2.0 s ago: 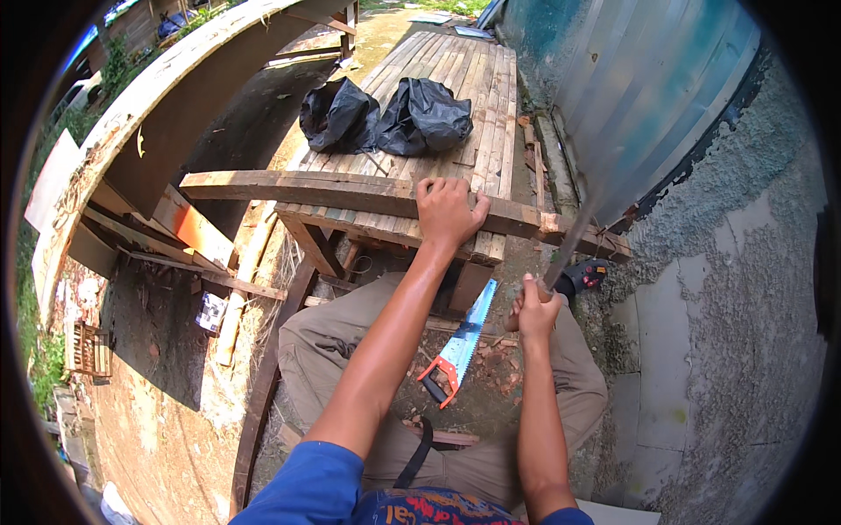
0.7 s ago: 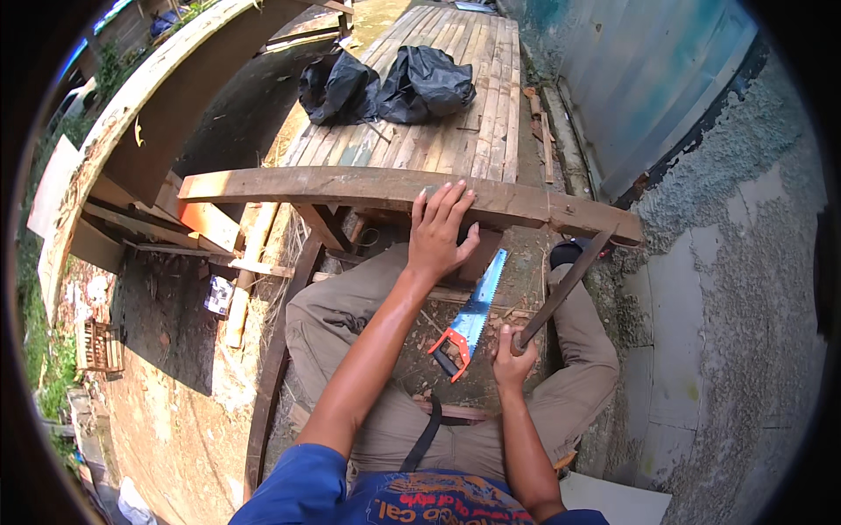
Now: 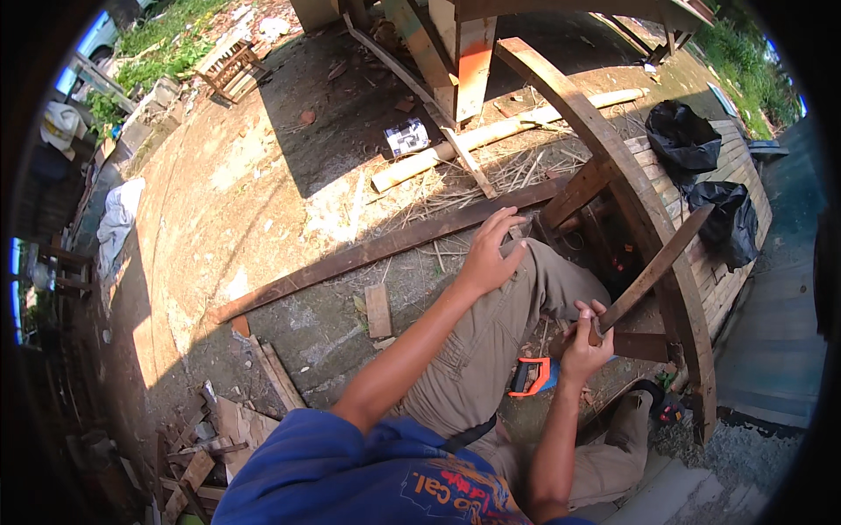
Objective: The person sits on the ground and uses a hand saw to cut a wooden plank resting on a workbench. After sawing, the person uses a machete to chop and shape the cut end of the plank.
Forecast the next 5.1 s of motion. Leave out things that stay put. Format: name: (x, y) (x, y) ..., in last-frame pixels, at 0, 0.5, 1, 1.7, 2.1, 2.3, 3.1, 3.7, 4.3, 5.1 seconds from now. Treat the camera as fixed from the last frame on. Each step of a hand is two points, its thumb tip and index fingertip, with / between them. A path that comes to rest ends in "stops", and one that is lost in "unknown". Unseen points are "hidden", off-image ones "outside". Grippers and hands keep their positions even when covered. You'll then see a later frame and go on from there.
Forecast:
machete with wooden handle: (644, 281) (503, 285) (496, 274) (490, 277) (484, 271) (490, 278) (568, 298) (632, 446) (604, 404) (706, 440)
thick brown wooden beam with nails: (631, 186) (631, 186) (631, 186) (631, 186) (631, 186) (631, 186) (631, 186) (631, 186) (641, 262) (637, 254)
long dark reddish-brown plank: (388, 244) (408, 245) (401, 244) (382, 251) (374, 247) (369, 246) (581, 258) stops
left hand: (519, 246)/(520, 221) (359, 250)/(368, 260) (354, 242)/(365, 259) (288, 277)/(300, 284) (309, 272)/(299, 284) (364, 265)/(338, 244) (406, 249)/(408, 246) (629, 328)/(634, 326) (706, 330)/(693, 315) (705, 328)/(693, 315)
right hand: (587, 310)/(593, 303) (463, 338)/(463, 323) (462, 335)/(460, 320) (460, 336)/(456, 322) (457, 332)/(453, 319) (461, 330)/(457, 320) (533, 359)/(509, 348) (594, 429)/(580, 430) (570, 410)/(557, 414) (676, 413)/(665, 420)

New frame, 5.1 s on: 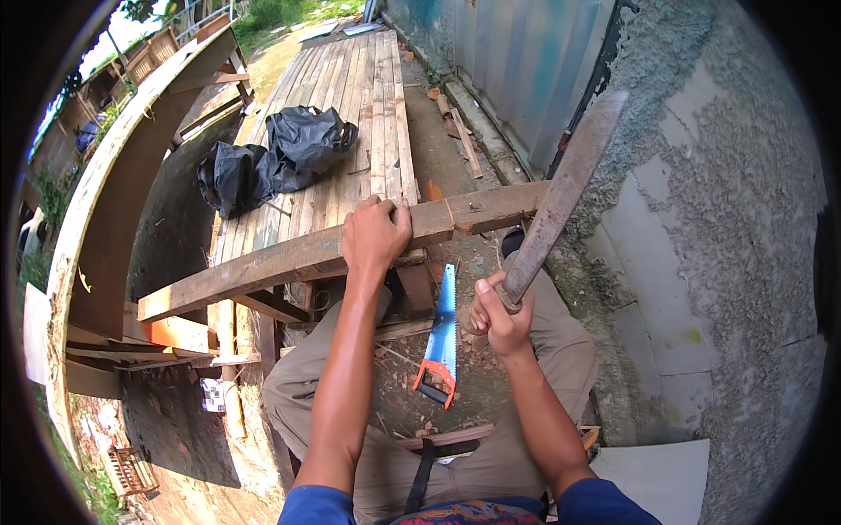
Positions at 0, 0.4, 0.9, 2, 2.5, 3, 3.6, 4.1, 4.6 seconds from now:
machete with wooden handle: (549, 223) (465, 252) (472, 241) (616, 272) (622, 228) (563, 201) (539, 209) (467, 243) (471, 239)
right hand: (478, 282)/(484, 297) (453, 296)/(461, 313) (456, 284)/(466, 303) (490, 276)/(492, 290) (508, 265)/(510, 284) (488, 274)/(494, 294) (482, 283)/(488, 296) (454, 299)/(463, 315) (451, 291)/(463, 310)

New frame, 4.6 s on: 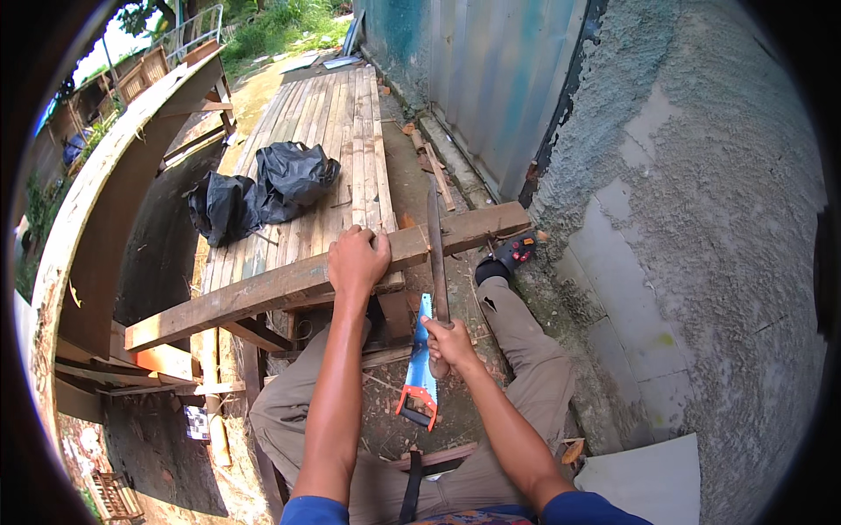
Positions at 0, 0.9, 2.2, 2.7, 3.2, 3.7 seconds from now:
machete with wooden handle: (438, 266) (555, 220) (573, 244) (429, 341) (394, 352) (410, 349)
thick brown wooden beam with nails: (327, 273) (320, 275) (320, 276) (319, 274) (332, 263) (331, 242)
left hand: (378, 233)/(366, 240) (375, 236)/(363, 243) (373, 234)/(363, 242) (381, 234)/(365, 239) (397, 251)/(356, 241) (368, 205)/(344, 219)
right hand: (421, 317)/(434, 333) (455, 284)/(462, 304) (455, 286)/(460, 304) (423, 381)/(433, 392) (417, 403)/(424, 406) (426, 387)/(431, 391)

